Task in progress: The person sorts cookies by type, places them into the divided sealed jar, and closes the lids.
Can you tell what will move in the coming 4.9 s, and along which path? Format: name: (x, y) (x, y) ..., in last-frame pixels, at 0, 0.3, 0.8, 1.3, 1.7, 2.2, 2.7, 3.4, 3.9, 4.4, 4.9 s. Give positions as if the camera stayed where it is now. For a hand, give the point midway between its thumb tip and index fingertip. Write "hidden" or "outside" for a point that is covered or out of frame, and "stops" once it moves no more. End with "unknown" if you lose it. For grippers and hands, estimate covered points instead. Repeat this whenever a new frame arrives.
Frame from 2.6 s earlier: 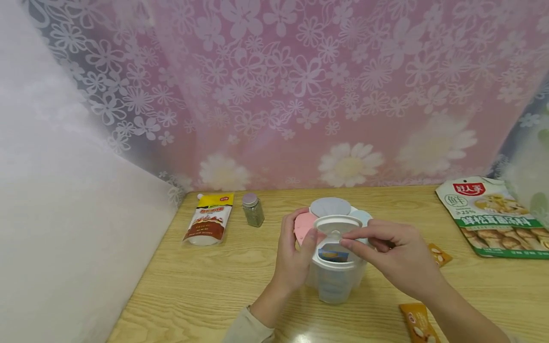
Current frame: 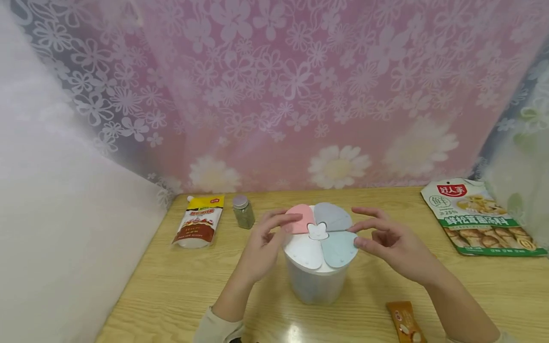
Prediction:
left hand: (303, 223) (310, 227) (317, 238) (315, 231) (307, 219) (305, 218) (304, 216) (303, 219) stops
right hand: (358, 237) (354, 236) (352, 237) (350, 236) (349, 234) (348, 232) (349, 230) (371, 237) (396, 247) (414, 262) (411, 282)

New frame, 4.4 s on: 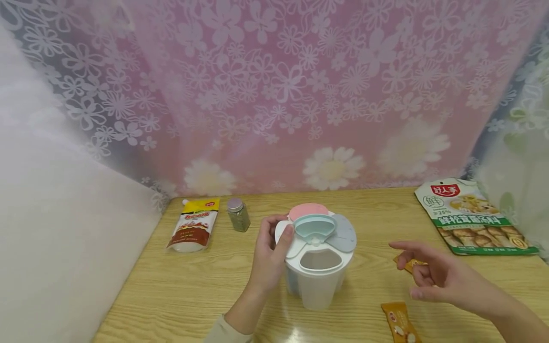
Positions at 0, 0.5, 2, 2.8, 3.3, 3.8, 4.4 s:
orange cookie packet: (400, 323) (400, 323) (402, 318) (400, 306) (395, 289) (392, 273) (378, 251)
right hand: (407, 263) (405, 282) (409, 312) (413, 293) (412, 276) (415, 263) (406, 241)

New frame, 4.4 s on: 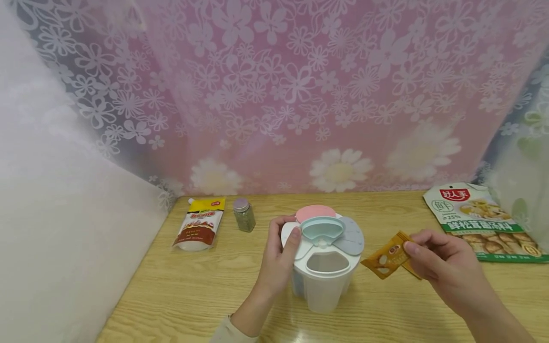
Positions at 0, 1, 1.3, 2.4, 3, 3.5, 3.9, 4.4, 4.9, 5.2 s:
orange cookie packet: (387, 256) (338, 243) (331, 260) hidden hidden hidden hidden hidden hidden hidden
right hand: (415, 246) (360, 237) (345, 256) (371, 252) (399, 255) (414, 258) (422, 260) stops

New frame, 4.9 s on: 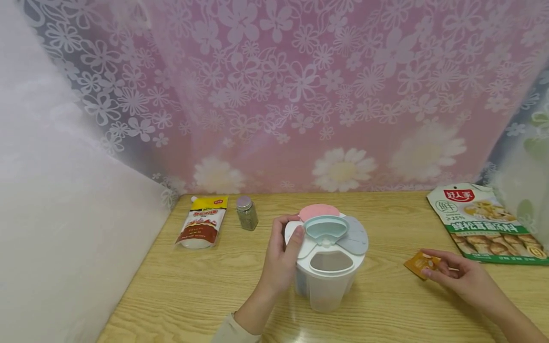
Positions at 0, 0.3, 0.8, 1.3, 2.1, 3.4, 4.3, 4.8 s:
orange cookie packet: (422, 265) (421, 264) (423, 260) (427, 254) (433, 250) (400, 242) (342, 245) hidden
right hand: (429, 258) (427, 259) (428, 257) (431, 264) (437, 260) (405, 250) (355, 260) (354, 241)

